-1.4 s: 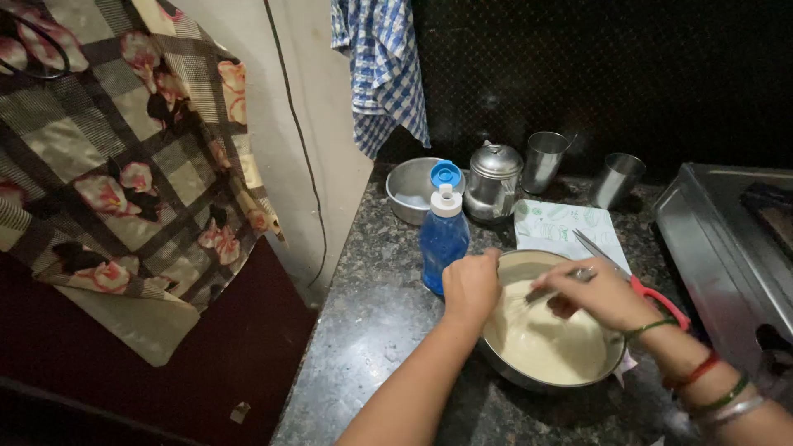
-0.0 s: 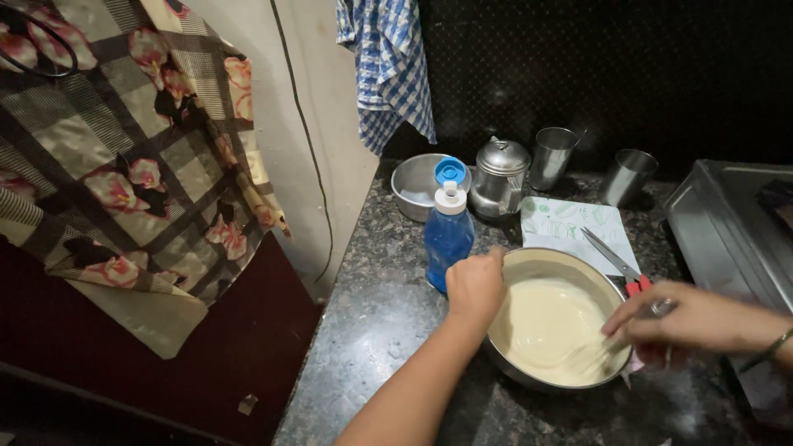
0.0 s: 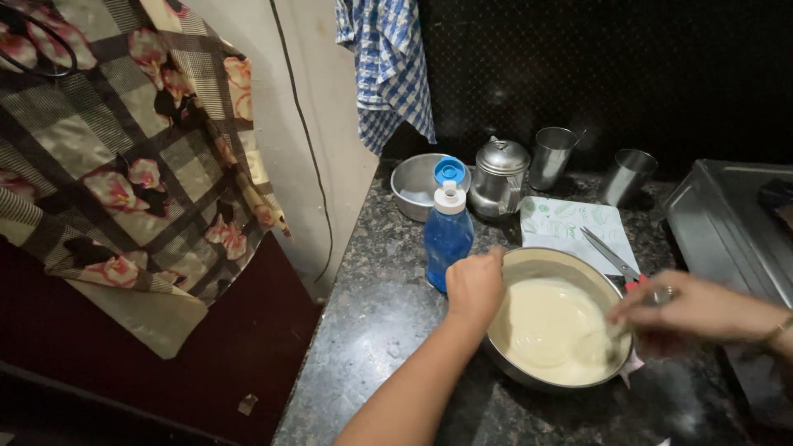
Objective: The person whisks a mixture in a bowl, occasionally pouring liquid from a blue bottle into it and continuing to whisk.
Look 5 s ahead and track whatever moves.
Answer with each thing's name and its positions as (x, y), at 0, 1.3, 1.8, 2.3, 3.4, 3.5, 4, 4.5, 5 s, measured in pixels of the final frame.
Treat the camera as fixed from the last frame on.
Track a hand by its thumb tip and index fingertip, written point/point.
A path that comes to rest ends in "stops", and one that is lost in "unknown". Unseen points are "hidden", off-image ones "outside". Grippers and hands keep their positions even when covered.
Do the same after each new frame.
metal wire whisk: (623, 322) (599, 287) (615, 315) (596, 347) (585, 327) (627, 284) (591, 286) (570, 303) (572, 302)
blue flip-cap bottle: (449, 238) (449, 238) (449, 238) (449, 238) (449, 238) (449, 238) (449, 238) (449, 238) (476, 249)
left hand: (492, 266)/(500, 260) (493, 267)/(498, 263) (494, 268)/(502, 261) (493, 269)/(498, 265) (491, 266)/(499, 260) (491, 264)/(498, 258) (487, 242)/(482, 232) (490, 229)/(412, 196) (484, 267)/(483, 215)
right hand: (618, 317)/(613, 323) (591, 270)/(586, 286) (596, 308)/(594, 320) (585, 335)/(581, 346) (578, 310)/(569, 323) (620, 272)/(605, 290) (595, 280)/(584, 283) (568, 296)/(555, 297) (574, 296)/(557, 296)

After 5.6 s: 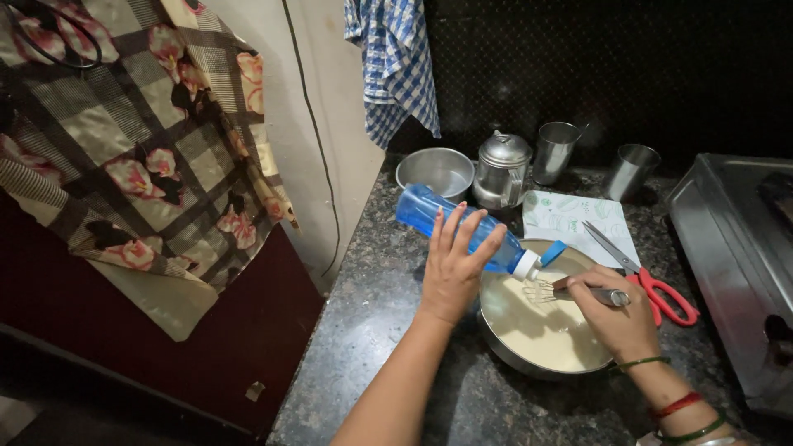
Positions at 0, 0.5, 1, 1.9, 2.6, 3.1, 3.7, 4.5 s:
metal wire whisk: (572, 292) (571, 293) (572, 293) (569, 289) (570, 313) (570, 317) (603, 311) (546, 281)
left hand: (480, 252)/(502, 225) (486, 249)/(507, 224) (462, 256)/(447, 209) (511, 257)/(432, 258) (482, 271)/(491, 241) (488, 273)/(492, 246) (487, 274)/(495, 244) (499, 276)/(508, 251)
right hand: (573, 286)/(563, 284) (573, 283)/(565, 284) (571, 285)/(559, 286) (554, 287)/(560, 282) (550, 298)/(545, 315) (557, 313)/(554, 322) (590, 306)/(597, 315) (543, 276)/(538, 279)

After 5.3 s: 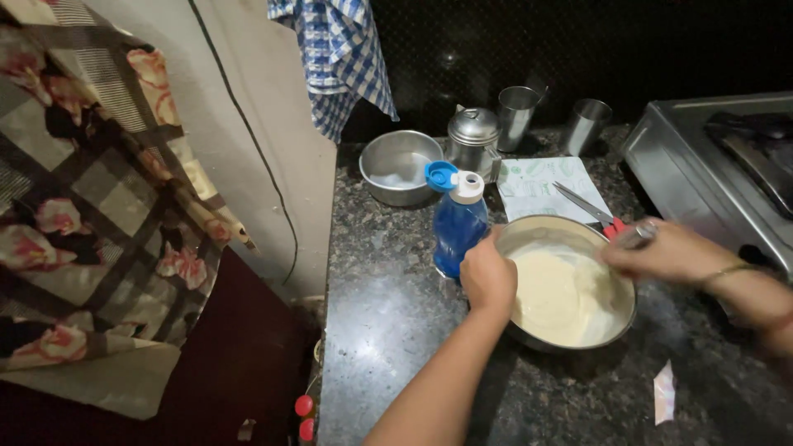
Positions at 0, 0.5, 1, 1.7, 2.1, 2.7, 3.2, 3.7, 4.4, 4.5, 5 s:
metal wire whisk: (612, 260) (607, 249) (587, 251) (547, 252) (579, 237) (563, 248) (555, 250) (554, 245) (582, 287) (604, 265) (607, 260)
right hand: (598, 269)/(604, 275) (590, 254)/(590, 257) (576, 248)/(588, 254) (542, 245)/(538, 251) (569, 232)/(568, 240) (554, 244)/(547, 252) (548, 241)/(543, 250) (544, 237)/(537, 247) (565, 281)/(573, 302) (583, 250)/(594, 269) (588, 258)/(601, 274)

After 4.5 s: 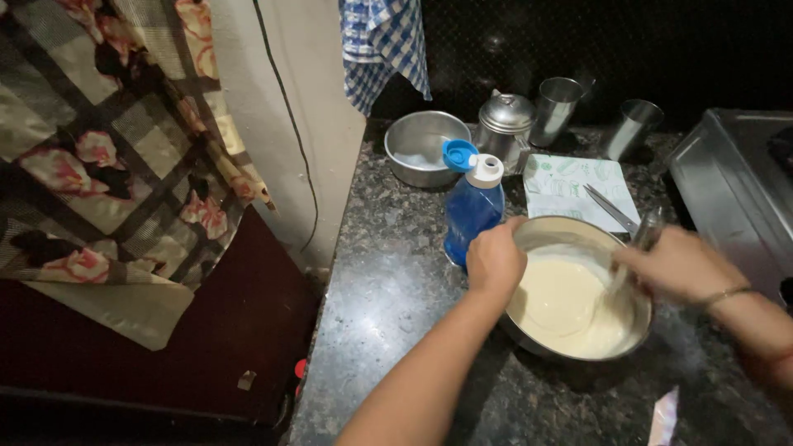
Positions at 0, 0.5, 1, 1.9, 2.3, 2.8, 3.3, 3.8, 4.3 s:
metal wire whisk: (624, 273) (629, 268) (633, 277) (594, 294) (558, 274) (568, 284) (583, 288) (594, 286) (694, 192)
right hand: (605, 254)/(613, 276) (608, 264)/(620, 283) (611, 265)/(617, 279) (580, 280)/(578, 297) (543, 274)/(544, 287) (564, 272)/(554, 289) (570, 276)/(565, 291) (582, 274)/(577, 295) (693, 171)/(670, 192)

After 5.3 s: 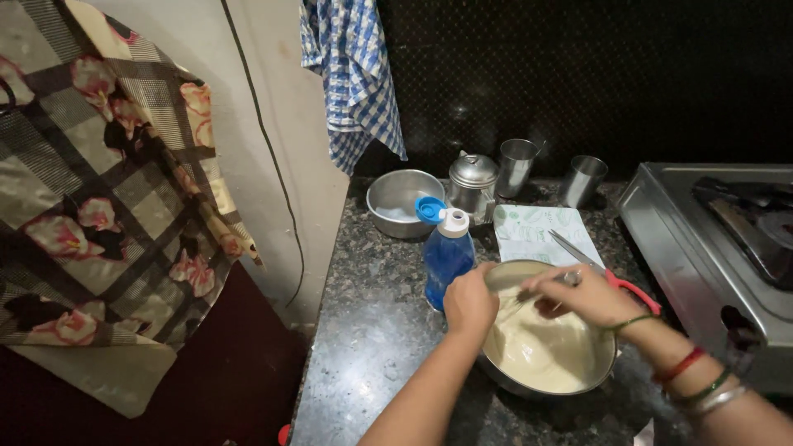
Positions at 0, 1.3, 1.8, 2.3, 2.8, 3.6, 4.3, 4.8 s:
metal wire whisk: (533, 297) (587, 287) (576, 294) (566, 296) (580, 288) (566, 346) (598, 321) (586, 284)
right hand: (536, 286)/(526, 290) (583, 279)/(580, 286) (572, 293)/(568, 292) (566, 303)/(555, 293) (574, 286)/(574, 293) (559, 341)/(544, 348) (596, 312)/(589, 322) (600, 253)/(576, 284)

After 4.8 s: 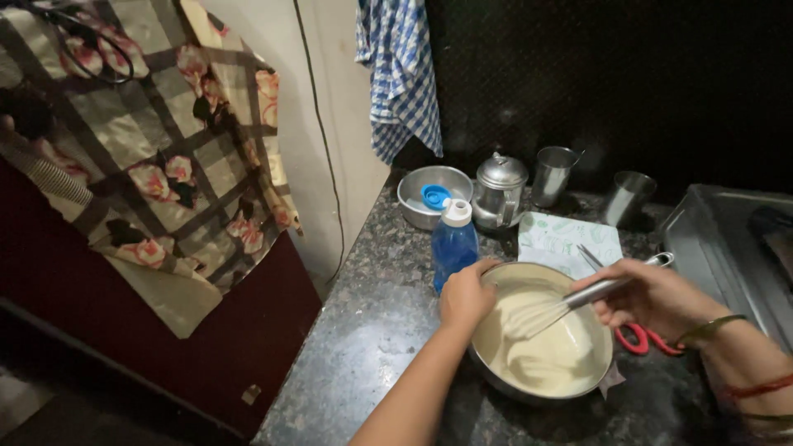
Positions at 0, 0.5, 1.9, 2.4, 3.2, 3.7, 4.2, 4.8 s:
metal wire whisk: (582, 297) (618, 250) (567, 299) (567, 300) (563, 299) (559, 296) (553, 296) (570, 289)
blue flip-cap bottle: (455, 245) (455, 245) (464, 257) (468, 261) (468, 263) (441, 250) stops
left hand: (490, 283)/(495, 262) (480, 253)/(469, 271) (449, 259)/(465, 233) (458, 271)/(472, 239) (462, 282)/(465, 241) (457, 271)/(419, 237) (459, 285)/(407, 276) (490, 281)/(488, 273)
right hand: (602, 268)/(574, 296) (656, 215)/(612, 242) (574, 288)/(558, 295) (571, 288)/(556, 295) (565, 287)/(554, 297) (558, 285)/(549, 296) (558, 284)/(546, 292) (572, 291)/(578, 303)

